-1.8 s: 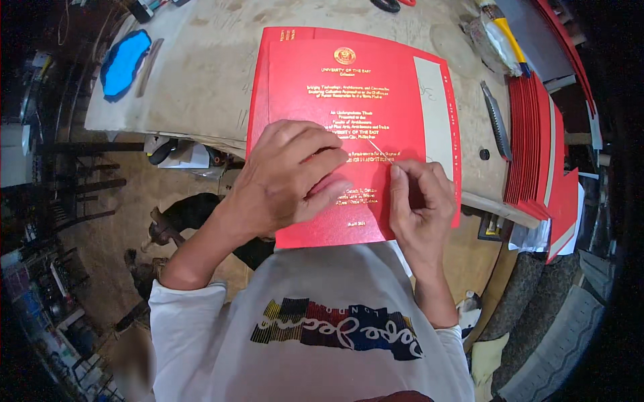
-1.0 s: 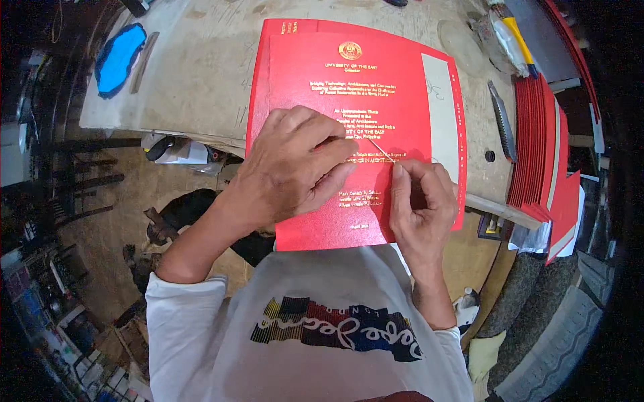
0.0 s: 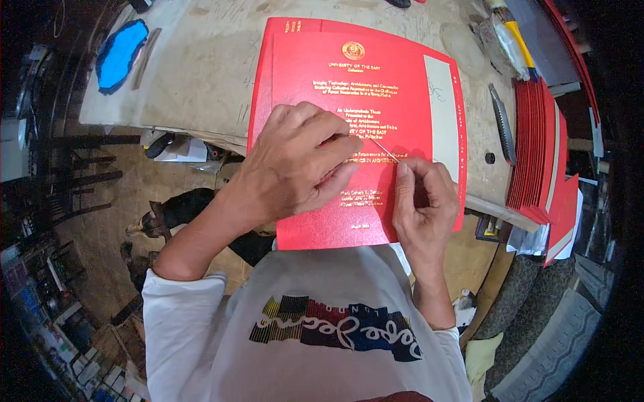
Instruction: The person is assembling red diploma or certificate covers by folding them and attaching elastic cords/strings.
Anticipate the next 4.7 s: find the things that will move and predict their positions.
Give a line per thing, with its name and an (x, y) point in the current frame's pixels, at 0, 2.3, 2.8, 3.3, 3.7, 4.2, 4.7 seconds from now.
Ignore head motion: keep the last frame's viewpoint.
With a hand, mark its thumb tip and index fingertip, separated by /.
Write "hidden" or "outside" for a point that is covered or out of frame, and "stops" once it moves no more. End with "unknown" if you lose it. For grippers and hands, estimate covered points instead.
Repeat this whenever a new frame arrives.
thin metal needle tool: (387, 152) (385, 150) (384, 150) (384, 149) (386, 150) (396, 181) (382, 209)
left hand: (342, 160)/(355, 145) (338, 158)/(354, 142) (337, 158)/(353, 142) (340, 156)/(357, 137) (342, 158)/(361, 137) (339, 167)/(356, 150) (341, 203)/(353, 195)
right hand: (402, 173)/(402, 168) (400, 171)/(399, 162) (397, 172)/(398, 163) (398, 171)/(398, 162) (398, 172)/(399, 163) (409, 194)/(409, 191) (384, 215)/(382, 207)

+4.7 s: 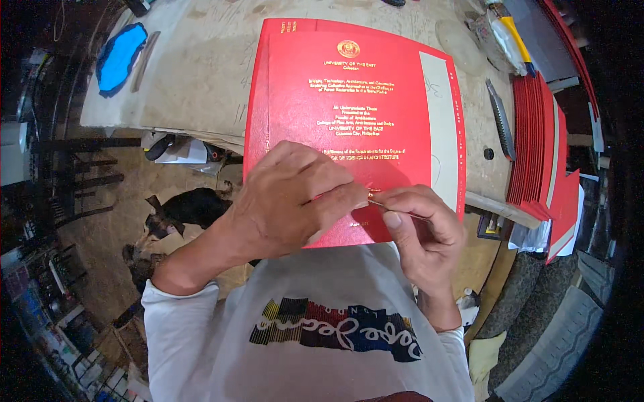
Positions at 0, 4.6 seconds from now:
thin metal needle tool: (382, 205) (397, 134)
left hand: (342, 200)/(353, 192) (275, 86)/(259, 106)
right hand: (385, 210)/(383, 202) (398, 137)/(395, 129)

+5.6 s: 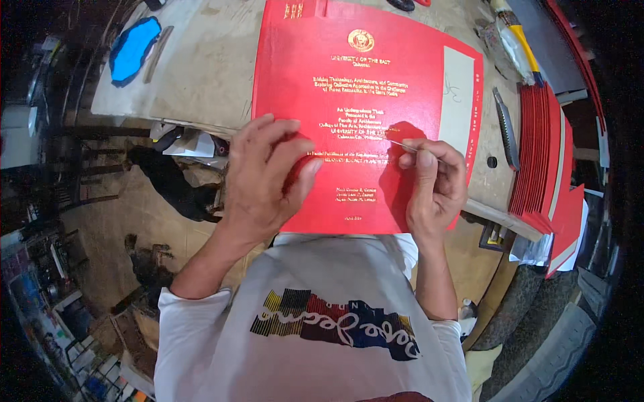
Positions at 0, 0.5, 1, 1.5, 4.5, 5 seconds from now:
thin metal needle tool: (404, 146) (418, 150) (489, 129) hidden (403, 132) (403, 132)
left hand: (307, 161)/(304, 142) (324, 174)/(333, 158) (324, 170)/(331, 155) (332, 170)/(336, 153) (345, 172)/(349, 148) (346, 172)/(348, 148)
right hand: (421, 151)/(420, 141) (426, 153)/(424, 143) (498, 140)/(504, 122) (459, 152)/(468, 134) (409, 134)/(409, 125) (411, 134)/(409, 125)

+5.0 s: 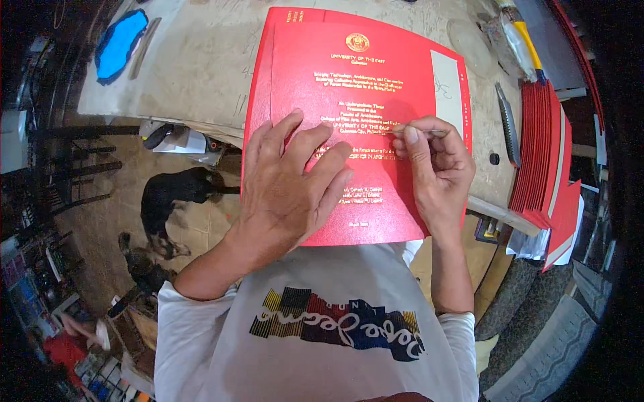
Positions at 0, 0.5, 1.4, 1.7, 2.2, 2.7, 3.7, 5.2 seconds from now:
thin metal needle tool: (401, 132) (400, 130) (403, 130) (402, 131) (402, 130) (398, 124) (413, 128) (420, 126)
blue cloth with dark edging: (121, 45) (121, 45) (121, 45) (121, 45) (121, 45) (121, 45) (92, 43) (320, 121)
left hand: (340, 173)/(342, 148) (341, 172)/(344, 147) (340, 172)/(343, 146) (340, 172)/(343, 146) (341, 172)/(343, 146) (326, 166)/(330, 141) (105, 44)/(101, 39) (349, 167)/(371, 135)
right hand: (409, 134)/(408, 124) (407, 134)/(407, 124) (411, 132)/(410, 125) (409, 132)/(409, 125) (408, 133)/(407, 125) (415, 129)/(413, 120) (428, 130)/(425, 121) (433, 127)/(431, 118)

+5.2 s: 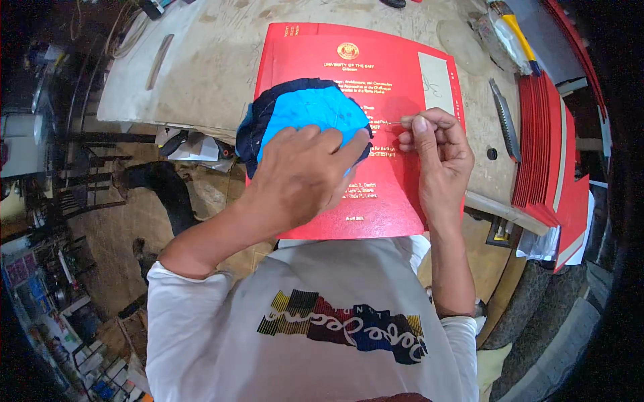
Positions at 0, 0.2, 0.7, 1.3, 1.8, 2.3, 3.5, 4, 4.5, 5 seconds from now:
red gold-lettered cover with beige strip: (374, 126) (374, 126) (374, 126) (374, 126) (369, 130) (338, 144) (598, 250) (575, 218) stops
red gold-lettered cover with printed spine: (267, 65) (267, 65) (267, 65) (267, 65) (263, 110) (239, 195) (363, 118) (355, 114) stops
thin metal needle tool: (404, 123) (405, 124) (423, 130) (434, 135) hidden hidden hidden hidden hidden hidden
blue cloth with dark edging: (304, 121) (308, 119) (310, 113) (185, 79) (180, 59) stops
left hand: (341, 165)/(359, 134) (349, 161)/(367, 134) (365, 164)/(381, 143) (216, 139)/(202, 130) (285, 200)/(289, 186) (266, 210)/(267, 189) (304, 164)/(307, 156) (286, 143)/(291, 140) (248, 154)/(270, 142) (313, 216)/(309, 202)
right hand: (416, 123)/(415, 115) (419, 123)/(416, 113) (433, 133)/(430, 122) (466, 142)/(455, 132) (467, 249)/(463, 237) (417, 219)/(413, 208) (561, 260)/(558, 254) (490, 230)/(484, 231) (425, 185)/(429, 177) (438, 173)/(435, 166)

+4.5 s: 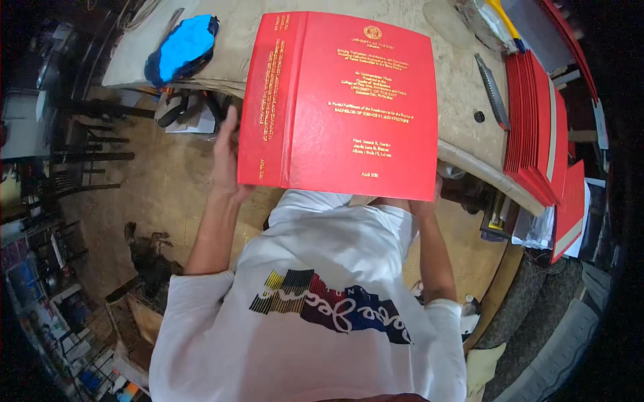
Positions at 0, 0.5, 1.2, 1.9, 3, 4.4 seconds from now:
red gold-lettered cover with printed spine: (340, 98) (341, 100) (341, 100) (341, 100) (341, 100) (513, 153)
left hand: (244, 117)/(264, 110) (304, 191)/(301, 178) (410, 335)/(449, 320) (403, 295)/(386, 281) (355, 206)/(350, 212) (404, 254)/(426, 234)
right hand: (413, 167)/(418, 161) (431, 164)/(428, 158) (425, 167)/(424, 165) (439, 156)/(422, 151) (424, 153)/(420, 150) (506, 248)/(509, 233)

